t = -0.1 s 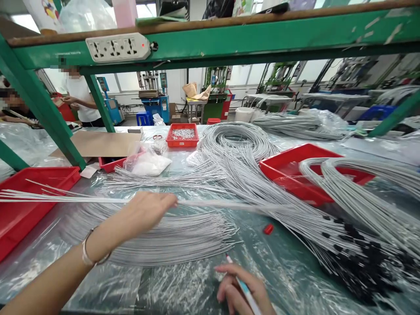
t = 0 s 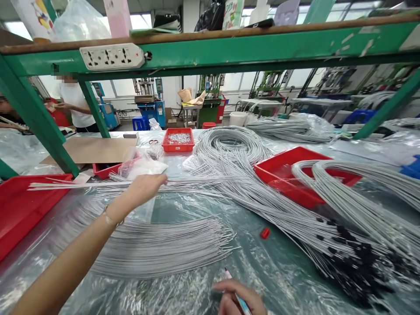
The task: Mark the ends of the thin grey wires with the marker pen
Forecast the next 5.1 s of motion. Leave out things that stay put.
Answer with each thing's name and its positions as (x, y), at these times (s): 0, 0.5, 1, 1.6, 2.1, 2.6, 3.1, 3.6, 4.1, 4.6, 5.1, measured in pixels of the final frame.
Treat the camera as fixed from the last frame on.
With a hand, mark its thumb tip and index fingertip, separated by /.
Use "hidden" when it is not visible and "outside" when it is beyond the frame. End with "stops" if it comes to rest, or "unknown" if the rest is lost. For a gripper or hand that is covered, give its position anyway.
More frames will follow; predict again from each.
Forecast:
small bunch of thin grey wires: (157, 180) (167, 178) hidden hidden hidden hidden hidden hidden hidden hidden hidden
small bunch of thin grey wires: hidden hidden hidden (161, 217) (172, 264) (218, 298) (216, 281) (219, 295) (225, 305) (226, 293) (228, 309)
left hand: (157, 184)/(164, 184) (175, 182)/(174, 177) (177, 204)/(173, 204) (177, 215)/(171, 220) (189, 249)/(183, 262) (233, 303)/outside (228, 287)/(219, 304) (239, 298)/outside (248, 311)/outside (245, 293)/outside outside

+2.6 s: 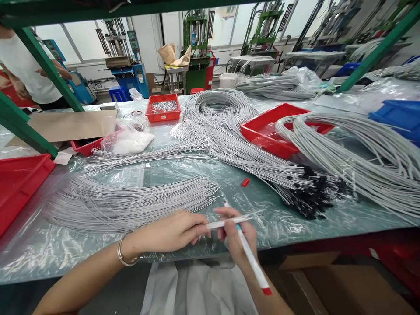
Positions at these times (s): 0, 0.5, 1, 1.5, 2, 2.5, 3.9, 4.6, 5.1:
white marker pen with red end: (247, 249) (249, 253) (249, 258) (259, 257) (235, 264) (251, 260) (266, 250) (266, 252) (267, 254)
small bunch of thin grey wires: (200, 228) (198, 218) (201, 226) (206, 233) (206, 224) (208, 235) (211, 227) stops
left hand: (211, 228)/(204, 244) (207, 219)/(201, 233) (215, 225)/(205, 241) (222, 232)/(213, 247) (220, 221)/(212, 237) (222, 235)/(215, 246) (224, 228)/(212, 240) stops
right hand: (228, 217)/(217, 213) (232, 221)/(234, 199) (225, 230)/(221, 211) (228, 224)/(228, 239) (221, 232)/(225, 210) (220, 228)/(227, 244) (235, 227)/(233, 235) (233, 228)/(236, 239) (233, 229)/(238, 243)

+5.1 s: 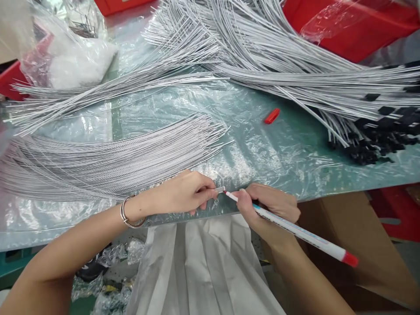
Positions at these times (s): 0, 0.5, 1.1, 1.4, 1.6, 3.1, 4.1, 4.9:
white marker pen with red end: (291, 228) (291, 227) (296, 225) hidden hidden (250, 192) (258, 214) (251, 252)
small bunch of thin grey wires: (203, 192) (204, 193) (222, 179) (226, 191) (213, 211) hidden hidden hidden
left hand: (221, 194)/(208, 207) (222, 194)/(207, 207) (240, 180)/(224, 199) (278, 196)/(249, 203) (258, 233)/(251, 175) (136, 137)/(129, 135) (188, 210)/(188, 218) (201, 206)/(182, 224)
right hand: (239, 192)/(244, 210) (239, 193)/(244, 211) (250, 182)/(240, 177) unknown

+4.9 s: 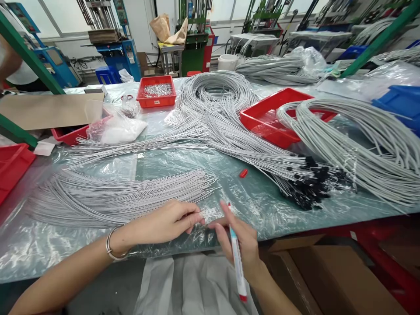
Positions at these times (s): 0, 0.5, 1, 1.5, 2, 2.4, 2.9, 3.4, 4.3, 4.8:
white marker pen with red end: (236, 252) (249, 252) (245, 250) (241, 253) (228, 255) (247, 255) (246, 254) (282, 249) (263, 244) (265, 247)
small bunch of thin grey wires: (197, 219) (198, 230) (200, 231) (201, 215) (199, 218) (202, 232) (207, 216) (207, 219) stops
left hand: (206, 217)/(193, 233) (211, 229)/(205, 240) (212, 235)/(205, 246) (213, 215)/(202, 233) (214, 214)/(206, 231) (215, 234)/(209, 247) (218, 215)/(211, 234) (222, 222)/(208, 235) stops
right hand: (219, 224)/(219, 202) (212, 225)/(222, 244) (213, 222)/(222, 241) (221, 221)/(215, 201) (214, 225)/(214, 203) (212, 224)/(221, 242) (226, 220)/(223, 201) (265, 220)/(251, 195) (230, 219)/(232, 229) (231, 221)/(236, 235)

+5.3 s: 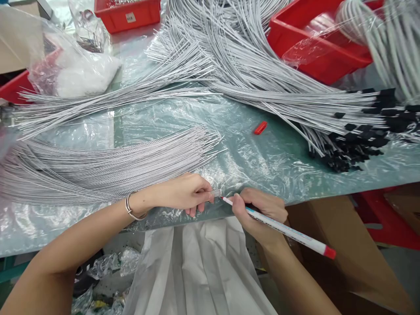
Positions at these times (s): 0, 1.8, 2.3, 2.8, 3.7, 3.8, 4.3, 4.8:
white marker pen with red end: (279, 227) hidden hidden (237, 197) (250, 209) (252, 218) (296, 259) (259, 267)
small bunch of thin grey wires: (203, 196) (109, 165) (108, 81) hidden hidden hidden hidden hidden
small bunch of thin grey wires: hidden hidden hidden hidden (158, 199) (169, 205) (183, 203) (183, 204)
left hand: (219, 199)/(206, 209) (92, 164)/(113, 171) (125, 79)/(121, 72) (139, 146)/(135, 146) (155, 204)/(150, 215) (172, 215)/(169, 222) (195, 209)/(188, 220) (196, 211)/(188, 220)

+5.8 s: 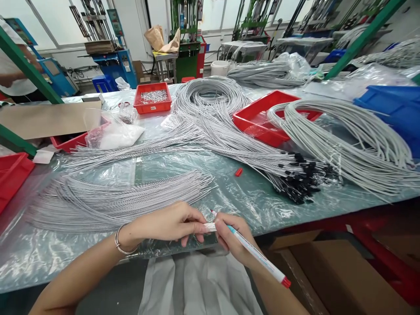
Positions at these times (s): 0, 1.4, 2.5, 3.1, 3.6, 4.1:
white marker pen with red end: (251, 249) (242, 252) (267, 246) (256, 238) (254, 241) (256, 245)
small bunch of thin grey wires: (200, 227) (205, 211) (207, 215) (208, 219) stops
left hand: (211, 230)/(205, 243) (217, 213)/(208, 229) (219, 217)/(206, 231) (219, 223)/(205, 233) stops
right hand: (213, 220)/(221, 241) (221, 216)/(219, 196) (247, 217)/(238, 194) (228, 217)/(230, 231) (226, 217)/(225, 229) (227, 220)/(229, 235)

